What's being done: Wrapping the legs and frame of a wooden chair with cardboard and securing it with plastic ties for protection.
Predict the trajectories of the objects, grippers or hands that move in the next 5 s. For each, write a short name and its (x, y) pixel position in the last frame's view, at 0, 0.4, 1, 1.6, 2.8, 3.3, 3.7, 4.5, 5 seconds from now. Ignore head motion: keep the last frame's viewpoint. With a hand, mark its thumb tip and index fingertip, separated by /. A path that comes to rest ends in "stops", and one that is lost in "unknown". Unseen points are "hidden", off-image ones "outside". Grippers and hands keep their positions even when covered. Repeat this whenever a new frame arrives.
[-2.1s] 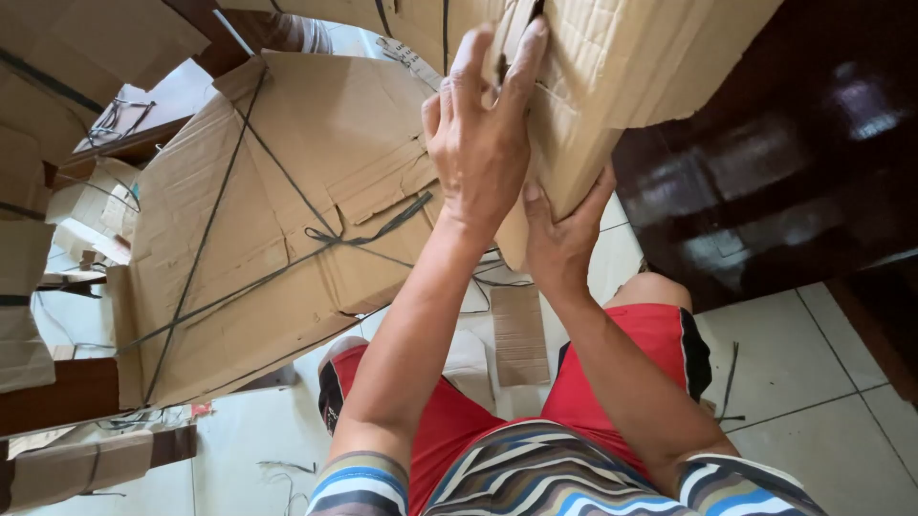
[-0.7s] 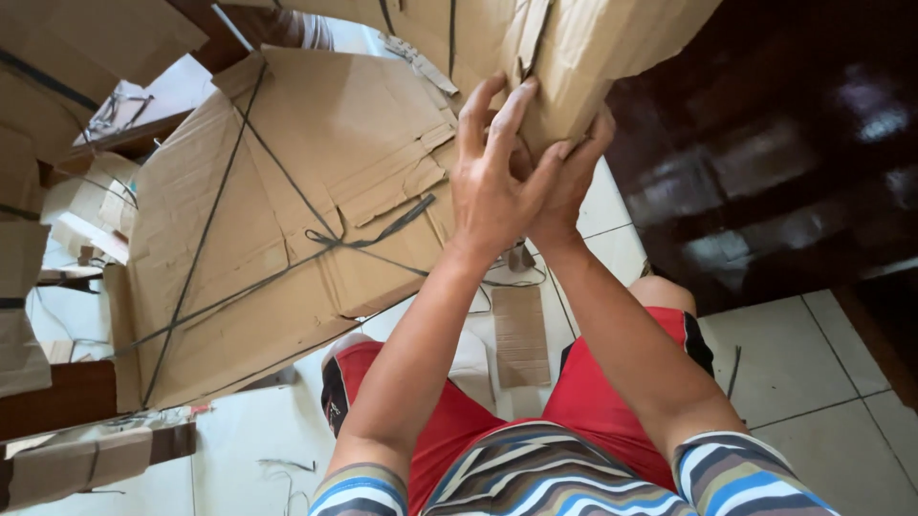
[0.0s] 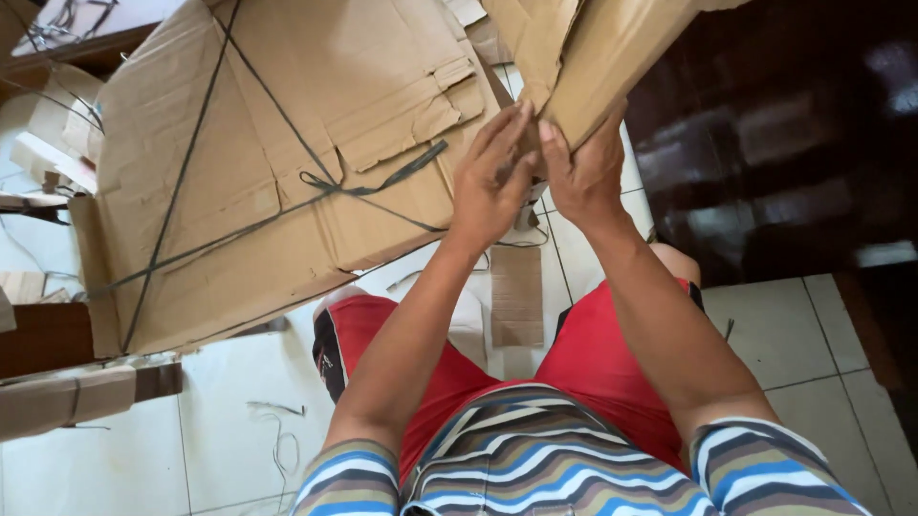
folded brown cardboard sheet: (617, 50) (605, 54) (598, 67) (646, 41) stops
dark plastic tie string: hidden (405, 277) (405, 277) (405, 277) (405, 277) (470, 262) (487, 251) (556, 203) (586, 211)
left hand: (532, 155)/(527, 109) (546, 164)/(519, 108) (560, 173)/(509, 104) (426, 226)/(420, 207) (408, 218)/(384, 189) (408, 222)/(384, 195) (409, 248)/(397, 224) (538, 256)/(540, 275) (553, 227)/(551, 261)
right hand: (550, 123)/(591, 92) (539, 133)/(601, 91) (561, 176)/(644, 109) (574, 235)/(575, 232) (515, 259)/(508, 235) (504, 287)/(511, 281) (504, 261)/(502, 261) (581, 223)/(576, 219) (566, 227)/(561, 222)

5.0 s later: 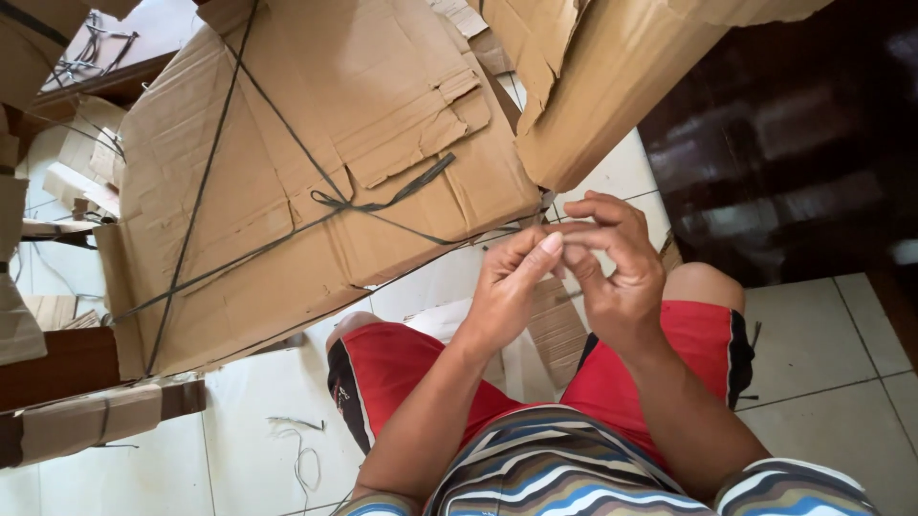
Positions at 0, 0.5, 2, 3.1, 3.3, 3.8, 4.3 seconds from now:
folded brown cardboard sheet: (638, 64) (638, 64) (638, 64) (638, 64) (638, 64) (634, 22) (617, 35)
dark plastic tie string: (559, 244) hidden (389, 284) (327, 323) (295, 346) (263, 347) (200, 341)
left hand: (549, 244)/(550, 278) (572, 224)/(578, 239) (541, 219)/(545, 231) (516, 212)/(515, 235) (507, 206)/(509, 232) (505, 198)/(509, 221) (494, 196)/(497, 223)
right hand: (561, 244)/(556, 239) (614, 195)/(602, 210) (607, 159)/(623, 183) (622, 153)/(626, 168) (670, 22)/outside outside outside

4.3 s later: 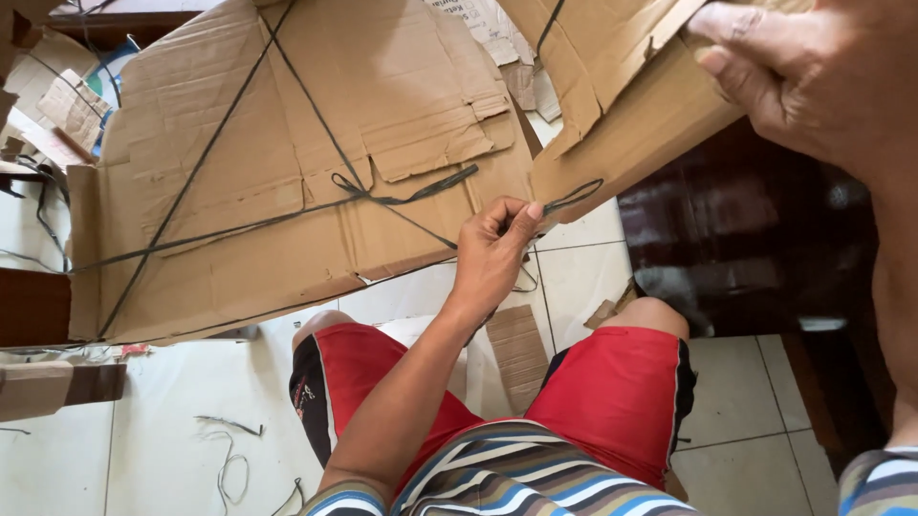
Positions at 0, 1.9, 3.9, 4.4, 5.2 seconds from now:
folded brown cardboard sheet: (674, 89) (705, 74) (690, 84) (680, 93) (691, 90)
dark plastic tie string: (545, 209) (585, 152) (616, 91) (604, 144) (551, 222)
left hand: (539, 205)/(532, 232) (593, 151)/(593, 156) (645, 77)/(607, 37) (620, 91)/(620, 105) (559, 183)/(549, 163)
right hand: (702, 52)/(700, 18) (742, 55)/outside (750, 4)/outside (742, 10)/outside (564, 242)/(581, 202)

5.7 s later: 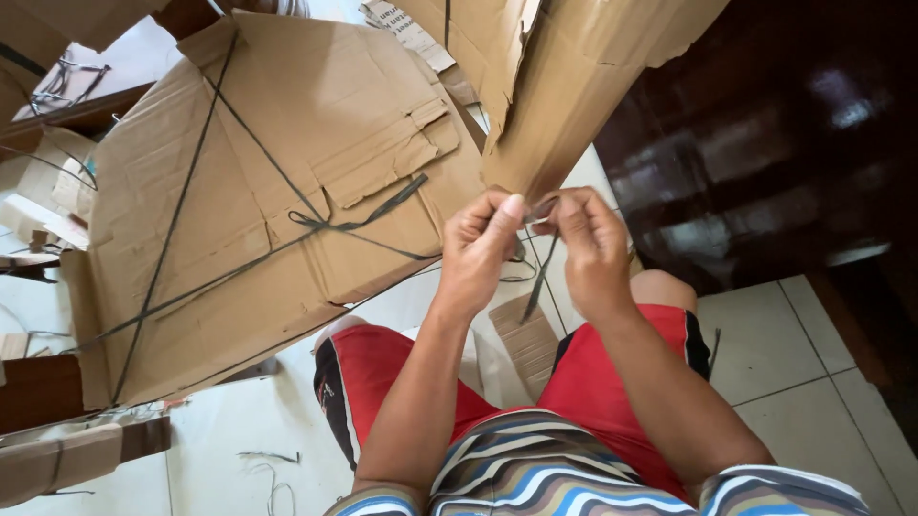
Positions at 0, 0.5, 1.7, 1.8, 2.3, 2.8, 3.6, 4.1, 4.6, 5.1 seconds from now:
folded brown cardboard sheet: (581, 64) (581, 64) (615, 16) (608, 20) (570, 17) (575, 13) (555, 11) (565, 38) stops
dark plastic tie string: (542, 229) (588, 265) (611, 183) (611, 172) (507, 91) (507, 81) (513, 97) (534, 208) (572, 178) (563, 178)
left hand: (518, 204)/(528, 213) (593, 271)/(591, 266) (509, 59)/(476, 17) (480, 44)/(482, 20) (452, 21)/(460, 25) (454, 24)/(460, 29) (436, 46)/(437, 50) (496, 124)/(528, 120) (522, 175)/(515, 206) (518, 167)/(514, 171)
right hand: (569, 196)/(550, 216) (593, 213)/(579, 230) (626, 192)/(631, 208) (622, 182)/(633, 204) (511, 98)/(527, 126) (505, 69)/(516, 100) (516, 108)/(524, 136) (552, 205)/(547, 222) (620, 163)/(613, 185) (593, 179)/(600, 176)

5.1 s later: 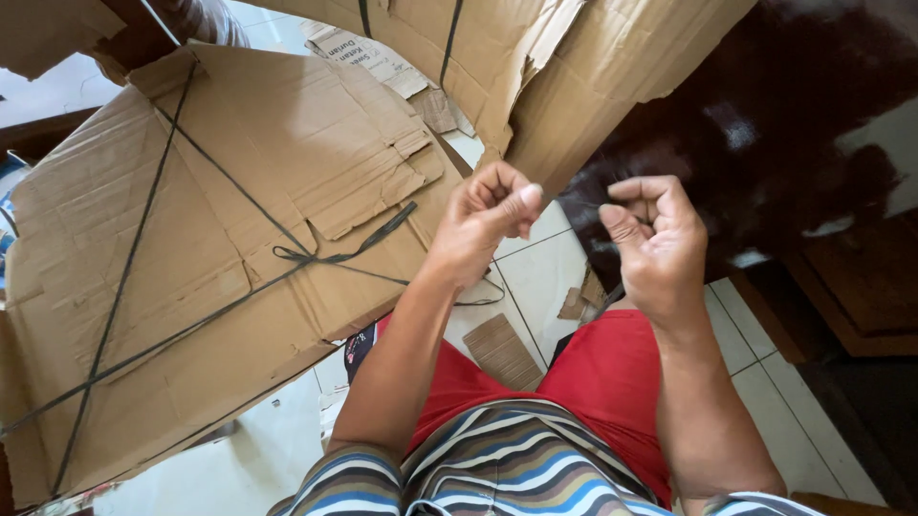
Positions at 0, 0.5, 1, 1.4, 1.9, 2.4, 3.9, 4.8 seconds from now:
wooden chair wrapped in cardboard: (301, 191) (301, 191) (301, 191) (301, 191) (301, 191) (301, 191) (305, 194) (286, 203)
folded brown cardboard sheet: (595, 79) (595, 79) (600, 74) (594, 65) (596, 73) (630, 54) (624, 54) (569, 129)
dark plastic tie string: (581, 201) (569, 202) (577, 199) (520, 176) (508, 147) (513, 123) (576, 160) (545, 247)
left hand: (540, 192)/(531, 197) (522, 149)/(516, 201) (496, 82)/(498, 80) (486, 62)/(487, 85) (493, 66)/(490, 87) (528, 59)/(548, 9) (591, 121)/(542, 21) (466, 148)/(445, 122)
right hand: (608, 201)/(613, 198) (599, 204)/(597, 222) (582, 202)/(567, 209) (528, 156)/(520, 147) (518, 88)/(517, 81) (548, 56)/(535, 55) (540, 200)/(550, 135) (573, 206)/(555, 135)

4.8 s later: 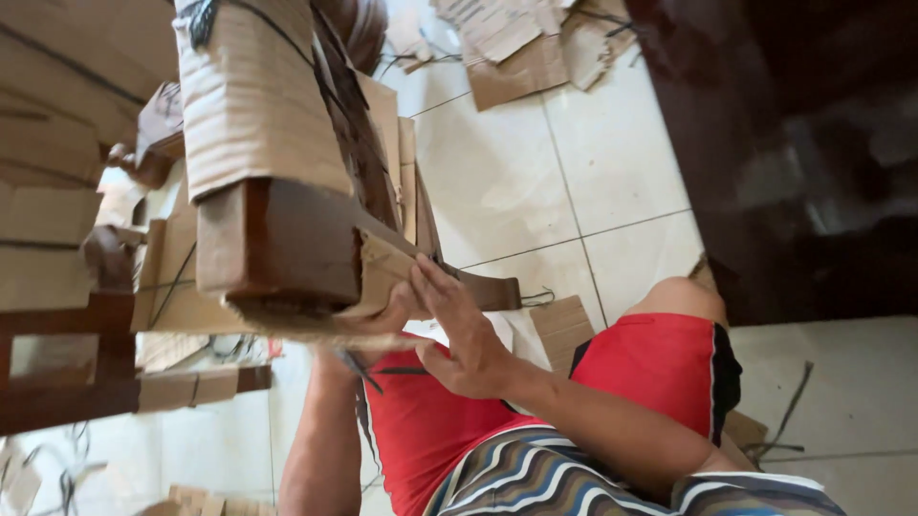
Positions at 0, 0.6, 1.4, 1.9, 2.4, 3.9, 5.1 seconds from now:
wooden chair wrapped in cardboard: (323, 193) (308, 221) (278, 224) (263, 221) (307, 212) (182, 296) (143, 303)
folded brown cardboard sheet: (366, 294) (351, 312) (341, 323) (329, 334) (358, 298) (279, 319) (302, 313)
dark plastic tie string: (361, 370) (367, 406) (388, 385) (396, 383) (400, 186) (337, 469) (368, 404)
left hand: (310, 258)/(348, 211) (356, 296)/(323, 252) (377, 314)/(323, 281) (363, 323)/(331, 299) (346, 279)/(357, 288) (321, 417)/(356, 345) (352, 384)/(326, 367)
right hand: (420, 345)/(410, 275) (421, 343)/(402, 288) (363, 188)/(335, 153) (319, 160)/(300, 139) (432, 168)/(437, 163) outside (457, 461)/(444, 428)

